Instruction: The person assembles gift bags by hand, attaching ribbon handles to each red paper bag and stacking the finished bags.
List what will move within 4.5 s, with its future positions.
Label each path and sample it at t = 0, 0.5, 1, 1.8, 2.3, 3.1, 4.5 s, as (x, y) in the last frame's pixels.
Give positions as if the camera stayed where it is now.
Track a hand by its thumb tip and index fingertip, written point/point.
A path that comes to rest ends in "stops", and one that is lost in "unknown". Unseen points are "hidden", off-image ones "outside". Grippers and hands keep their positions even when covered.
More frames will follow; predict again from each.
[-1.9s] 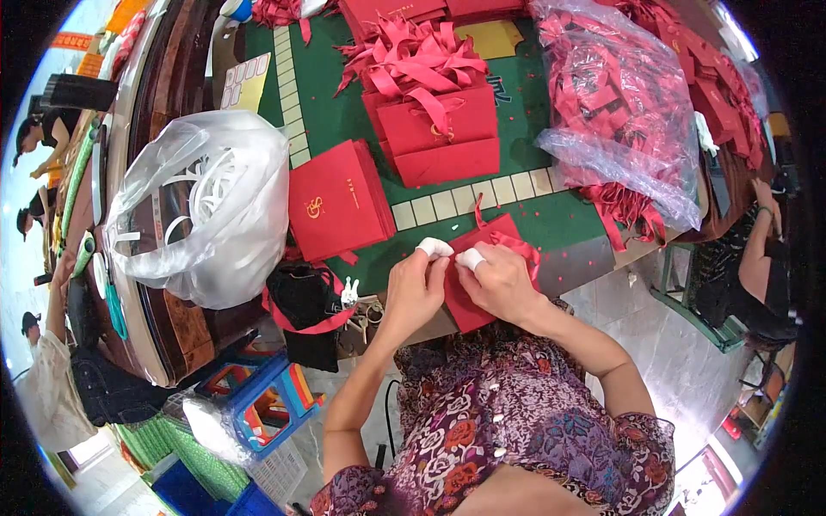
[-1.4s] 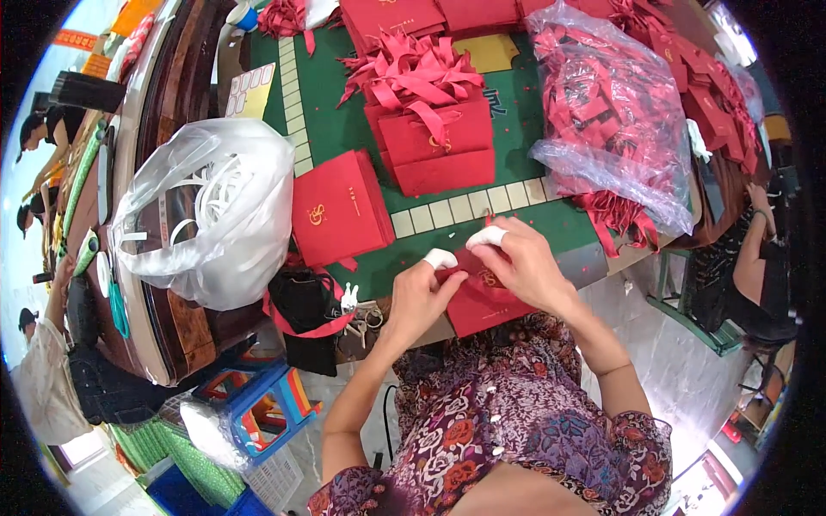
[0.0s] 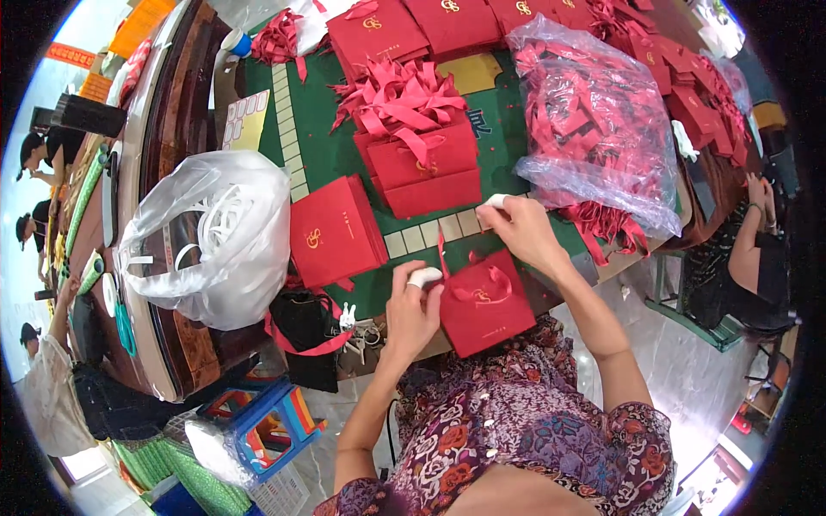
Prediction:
red paper gift bag: (485, 304) (484, 312) (486, 312) (479, 329) (457, 333) (430, 301) (456, 316)
red ribbon handle: (483, 286) (482, 292) (481, 286) (487, 265) (463, 263) (450, 257) (450, 257)
red ribbon handle: hidden hidden hidden hidden hidden (549, 234) (512, 247)
left hand: (442, 284)/(432, 270) (445, 255)/(431, 247) (455, 258)/(452, 252) (455, 320)/(452, 282) (439, 326)/(426, 284) (496, 290)/(488, 268) (454, 294)/(448, 271)
right hand: (474, 217)/(485, 219) (479, 256)/(491, 250) (461, 243)/(454, 234) (478, 217)/(475, 221) (475, 219)/(470, 211) (541, 259)/(540, 250) (474, 290)/(480, 284)

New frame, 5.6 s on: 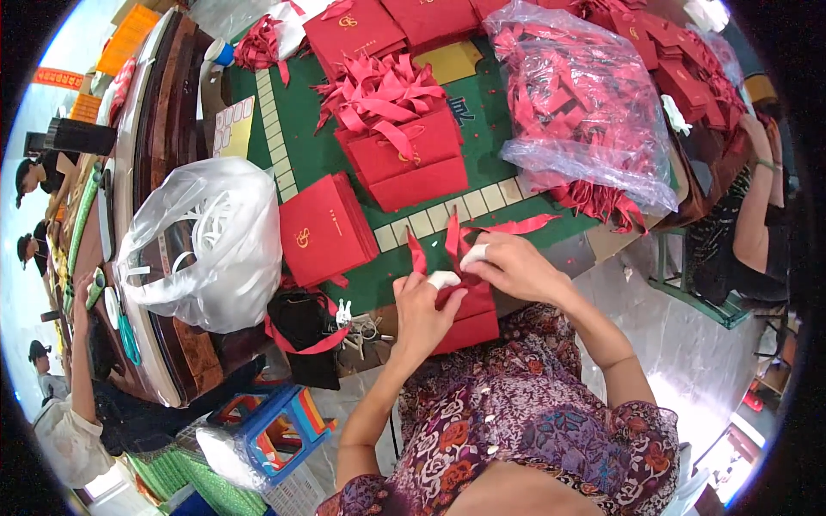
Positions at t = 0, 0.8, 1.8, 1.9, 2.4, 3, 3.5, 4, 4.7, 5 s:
red paper gift bag: (462, 315) (468, 321) (449, 320) (446, 321) (447, 313) (450, 311) (457, 311) (464, 312) (475, 300) (475, 300)
red ribbon handle: (508, 228) (512, 235) (447, 268) (450, 272) (453, 294) (454, 299) (461, 299) (462, 295) stops
left hand: (464, 292)/(456, 282) (465, 315)/(466, 308) (435, 280)/(438, 268) (427, 277)/(435, 269) (455, 296)/(462, 298) (420, 300)/(414, 285) (426, 295)/(423, 288) (431, 293)/(429, 283) (437, 296)/(431, 286) (441, 299)/(435, 290)
right hand: (473, 272)/(472, 264) (474, 292)/(471, 284) (459, 308)/(453, 300) (463, 316)/(457, 310) (446, 288)/(436, 277) (447, 298)/(447, 288) stops

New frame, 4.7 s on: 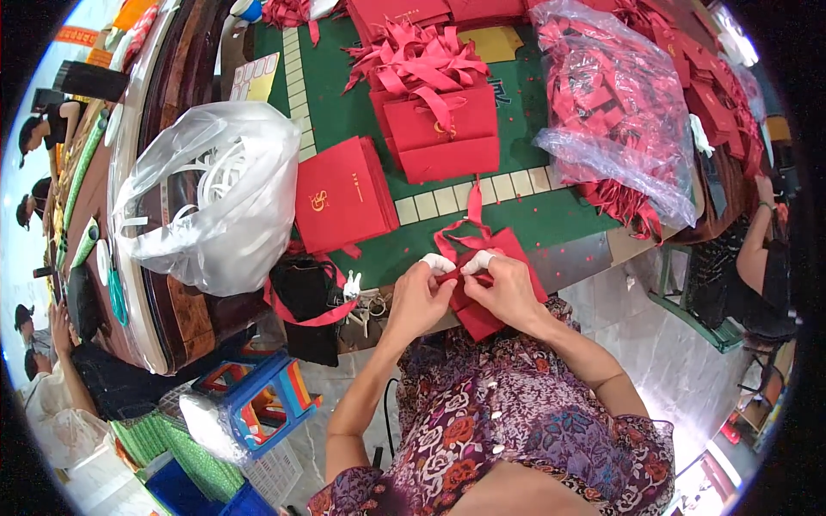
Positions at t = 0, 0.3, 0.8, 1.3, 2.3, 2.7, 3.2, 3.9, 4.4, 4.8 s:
red paper gift bag: (490, 286) (490, 287) (487, 289) (491, 297) (484, 302) (484, 304) (481, 298) (468, 291) (473, 238) (440, 135)
red ribbon handle: (469, 217) (469, 217) (469, 217) (469, 217) hidden hidden hidden (476, 214) (476, 142) (425, 61)
red ribbon handle: (480, 275) (479, 277) (482, 281) (499, 298) (485, 286) (490, 285) (485, 282) (487, 212) (468, 163) (431, 82)
left hand: (451, 279)/(446, 268) (455, 282)/(449, 271) (457, 281)/(452, 269) (469, 293)/(473, 281) (472, 249)/(459, 237) (465, 245)/(456, 239) (465, 246)/(458, 238) (454, 285)/(419, 236) (463, 245)/(416, 196) (383, 238)/(354, 202)
right hand: (469, 278)/(471, 269) (465, 279)/(468, 271) (471, 279)/(472, 266) (479, 279)/(476, 273) (478, 250)/(484, 245) (484, 239)/(484, 230) (479, 235)/(473, 227) (492, 160)/(489, 160) (453, 183)/(442, 184) (430, 83)/(428, 55)

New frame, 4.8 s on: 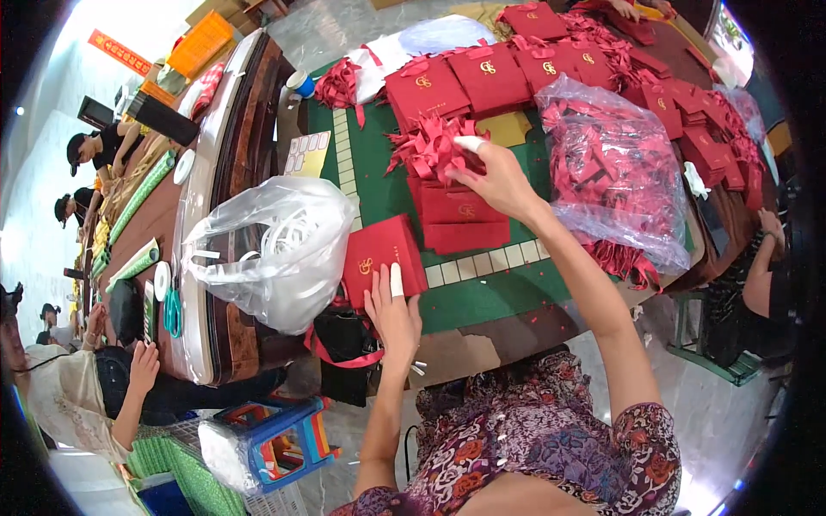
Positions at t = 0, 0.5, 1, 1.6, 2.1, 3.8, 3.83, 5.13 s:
red paper gift bag: (381, 262) (463, 327) (485, 317) (484, 328) (472, 326) (495, 338) (495, 338) (472, 339)
red ribbon handle: hidden hidden hidden (534, 291) (518, 307) (533, 288) (533, 288) (524, 357)
red ribbon handle: hidden hidden hidden (559, 266) (519, 273) stops
left hand: (414, 298)/(392, 266) (483, 371)/(494, 353) (476, 371)/(496, 357) (489, 370)/(478, 314) (498, 330)/(511, 328) (482, 319)/(481, 308) (482, 319)/(482, 307) (487, 333)/(490, 326)
right hand: (453, 171)/(452, 147) (529, 264)/(528, 254) (569, 248)/(572, 238) (520, 323)/(526, 314) (510, 361)/(502, 352) (497, 315)/(502, 311) (496, 315)/(502, 311) (489, 316)/(493, 313)

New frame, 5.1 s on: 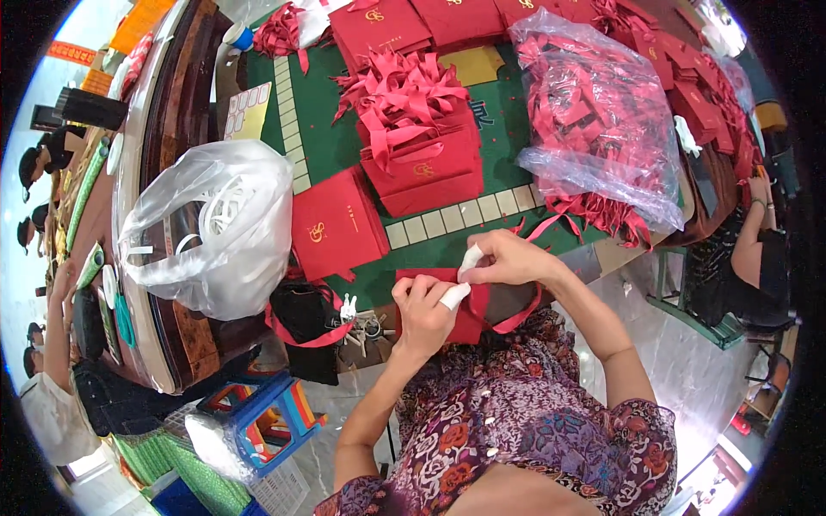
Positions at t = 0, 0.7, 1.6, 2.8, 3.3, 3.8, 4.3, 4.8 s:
red paper gift bag: (447, 307) (445, 310) (439, 311) (464, 310) (465, 309) (468, 318) (474, 322) (475, 314)
red ribbon handle: (506, 322) (483, 293) (430, 259) (456, 254) (459, 252) (475, 316) (474, 300) (476, 291)
left hand: (463, 297)/(466, 290) (442, 282)/(435, 267) (427, 301)/(421, 288) (429, 288)/(428, 283) (432, 293)/(429, 285) (446, 306)/(443, 299) (458, 303)/(445, 291) (436, 258)/(419, 241)
right hand: (464, 279)/(467, 274) (527, 277)/(544, 272) (441, 297)/(439, 286) (448, 291)/(449, 282) (444, 290)/(450, 278) (451, 293)/(452, 287) (442, 245)/(445, 245) (459, 239)/(470, 230)

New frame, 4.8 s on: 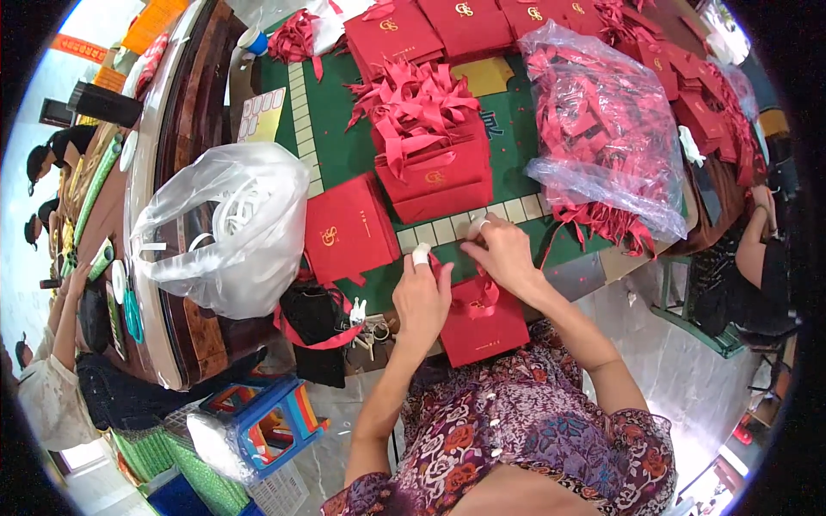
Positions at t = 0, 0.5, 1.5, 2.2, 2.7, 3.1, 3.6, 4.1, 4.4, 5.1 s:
red paper gift bag: (481, 320) (481, 319) (468, 302) (436, 320) (448, 324) (466, 317) (472, 313) (475, 315) (463, 314) (464, 312)
red ribbon handle: (483, 294) (481, 291) (483, 248) (454, 258) stops
red ribbon handle: (547, 244) (547, 244) (547, 244) (525, 278) (547, 251) (549, 251) (544, 247) (518, 299) (514, 314) (498, 269)
left hand: (444, 265)/(427, 248) (451, 262)/(438, 256) (454, 321)/(425, 278) (474, 351)/(475, 329) (478, 324)/(467, 284) (465, 299)/(453, 283) (466, 294)/(463, 280) (474, 294)/(465, 284) (479, 300)/(473, 291) (466, 278)/(454, 266)
right hand: (466, 246)/(477, 237) (456, 250)/(449, 245) (475, 193)/(471, 193) (521, 247)/(530, 241) (504, 277)/(505, 269) (481, 296)/(484, 287) (474, 288)/(481, 282) (490, 271)/(491, 265) (483, 281)/(484, 278) (531, 269)/(531, 257)

